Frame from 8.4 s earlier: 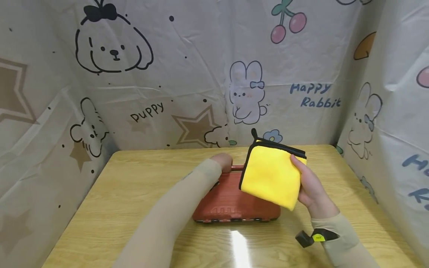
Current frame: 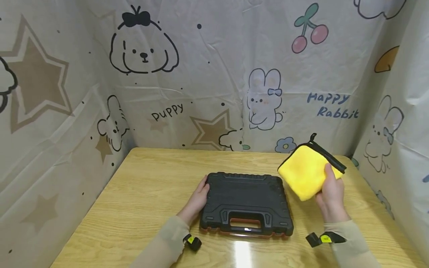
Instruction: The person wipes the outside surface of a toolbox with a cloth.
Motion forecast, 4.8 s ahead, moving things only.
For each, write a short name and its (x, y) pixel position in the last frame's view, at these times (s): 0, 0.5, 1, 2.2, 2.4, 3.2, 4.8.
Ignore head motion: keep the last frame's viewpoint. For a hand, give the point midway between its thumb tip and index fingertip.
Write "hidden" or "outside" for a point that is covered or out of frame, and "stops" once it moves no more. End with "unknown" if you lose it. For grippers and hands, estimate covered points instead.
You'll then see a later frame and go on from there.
yellow cloth with black trim: (309, 170) (274, 168) (258, 152) (227, 173) (227, 174) (228, 181) (232, 212)
right hand: (317, 160) (274, 153) (250, 139) (210, 177) (210, 177) (210, 187) (211, 223)

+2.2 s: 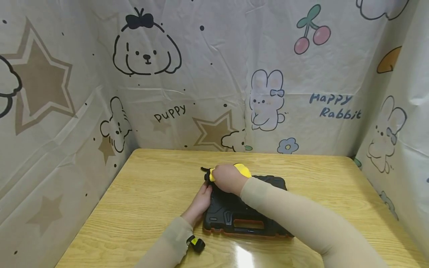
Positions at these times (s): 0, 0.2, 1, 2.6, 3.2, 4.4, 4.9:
yellow cloth with black trim: (230, 174) (229, 175) (231, 182) (235, 212) (236, 212) (241, 180) (243, 176)
right hand: (213, 178) (213, 178) (212, 188) (214, 224) (217, 225) (223, 186) (225, 180)

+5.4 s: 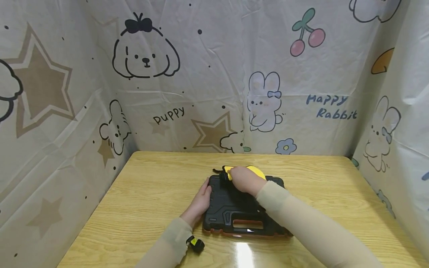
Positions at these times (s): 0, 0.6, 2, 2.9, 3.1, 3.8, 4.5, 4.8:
yellow cloth with black trim: (243, 176) (245, 178) (249, 205) (249, 207) (250, 203) (256, 182) (261, 177) (262, 177)
right hand: (226, 176) (226, 176) (229, 213) (231, 214) (232, 210) (238, 188) (242, 177) (243, 177)

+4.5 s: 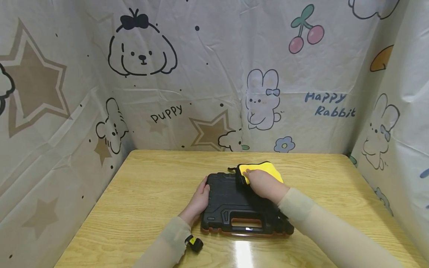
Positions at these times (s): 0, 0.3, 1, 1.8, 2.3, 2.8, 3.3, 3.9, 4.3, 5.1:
yellow cloth with black trim: (259, 176) (261, 176) (262, 186) (267, 204) (270, 213) (271, 212) (271, 194) (274, 180) (277, 177) (281, 186)
right hand: (240, 175) (242, 176) (244, 190) (248, 209) (251, 220) (252, 217) (252, 199) (255, 183) (258, 178) (263, 189)

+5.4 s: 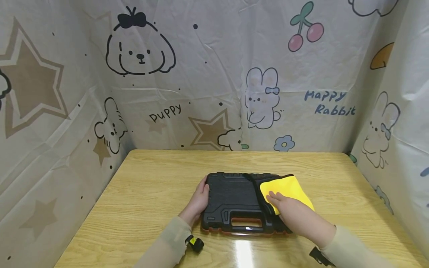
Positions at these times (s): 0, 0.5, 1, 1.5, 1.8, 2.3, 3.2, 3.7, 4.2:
yellow cloth with black trim: (284, 196) (290, 209) (292, 215) (288, 209) (308, 207) (320, 193) (320, 183) (315, 192) hidden
right hand: (266, 202) (274, 216) (276, 224) (283, 212) (295, 191) (314, 176) (308, 171) (299, 194) unknown

